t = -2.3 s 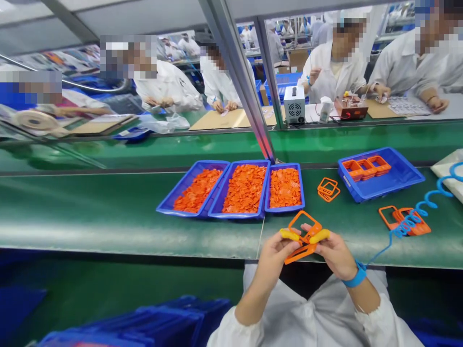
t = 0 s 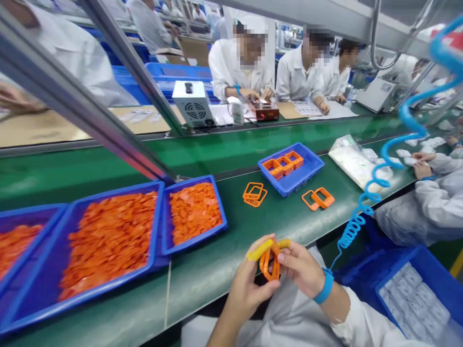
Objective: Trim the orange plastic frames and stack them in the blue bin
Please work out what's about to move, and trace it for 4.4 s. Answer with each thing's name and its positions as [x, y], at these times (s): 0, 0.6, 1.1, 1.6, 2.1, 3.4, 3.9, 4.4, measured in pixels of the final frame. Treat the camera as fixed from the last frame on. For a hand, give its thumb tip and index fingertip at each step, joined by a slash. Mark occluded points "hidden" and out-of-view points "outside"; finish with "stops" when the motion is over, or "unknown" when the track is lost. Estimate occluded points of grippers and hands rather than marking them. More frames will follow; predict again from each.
orange plastic frame assembly: [271, 260] [285, 241] [285, 249] [278, 250] [338, 197] stops
bunch of thin orange frames: [255, 194] [255, 194] [255, 194] [255, 194] [255, 194] [257, 204] stops
left hand: [275, 284]/[269, 242] [282, 262]/[275, 227] [289, 271]/[280, 238] [282, 262]/[279, 239] [277, 227]/[277, 211] [259, 214]/[267, 210] unknown
right hand: [277, 256]/[273, 249] [298, 234]/[295, 234] [293, 237]/[292, 252] [284, 266]/[287, 230] [331, 205]/[343, 188] [272, 206]/[268, 207] unknown

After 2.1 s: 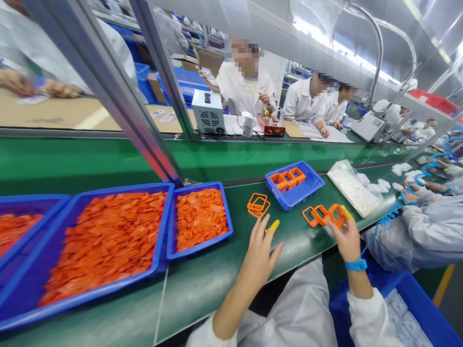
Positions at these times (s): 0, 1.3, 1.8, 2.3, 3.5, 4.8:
bunch of thin orange frames: [258, 205] [261, 216] [260, 216] [260, 216] [268, 216] [269, 218]
left hand: [279, 240]/[280, 224] [261, 226]/[268, 222] unknown
right hand: [330, 223]/[341, 208] [278, 219]/[273, 219] unknown

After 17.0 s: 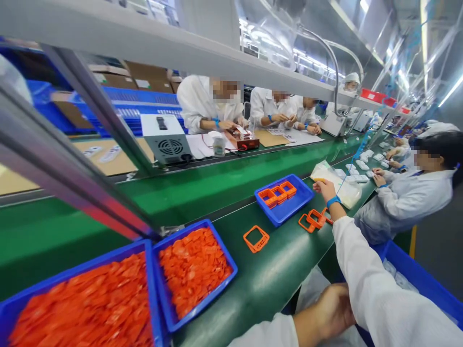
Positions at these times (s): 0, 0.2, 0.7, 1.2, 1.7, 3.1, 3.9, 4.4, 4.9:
orange plastic frame: [307, 223] [307, 223] [307, 223] [306, 220] [304, 220] [304, 232] [286, 188] [281, 189] [282, 189]
orange plastic frame: [316, 219] [316, 219] [313, 217] [308, 217] [305, 217] [304, 230] [286, 185] [282, 186] [282, 186]
left hand: [355, 297]/[367, 296] [361, 314]/[370, 304] [339, 312]/[338, 303] [340, 308]/[341, 304] [340, 292]/[339, 287] [314, 246]/[312, 213] [359, 279]/[352, 232] [393, 322]/[394, 296] [390, 315]/[390, 296]
right hand: [311, 177]/[311, 180] [314, 189]/[315, 190] [308, 227]/[310, 211] [301, 221]/[305, 210] [300, 225]/[302, 212] [310, 224]/[297, 223] [283, 193]/[287, 184] [277, 188]/[280, 183] [278, 188]/[280, 183]

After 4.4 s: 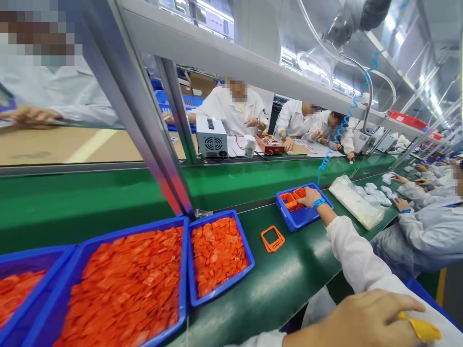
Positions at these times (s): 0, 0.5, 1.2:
left hand: outside/[424, 333] outside/[419, 333] outside
right hand: [296, 194]/[300, 190] [298, 194]/[300, 190] [343, 229]/[346, 218]

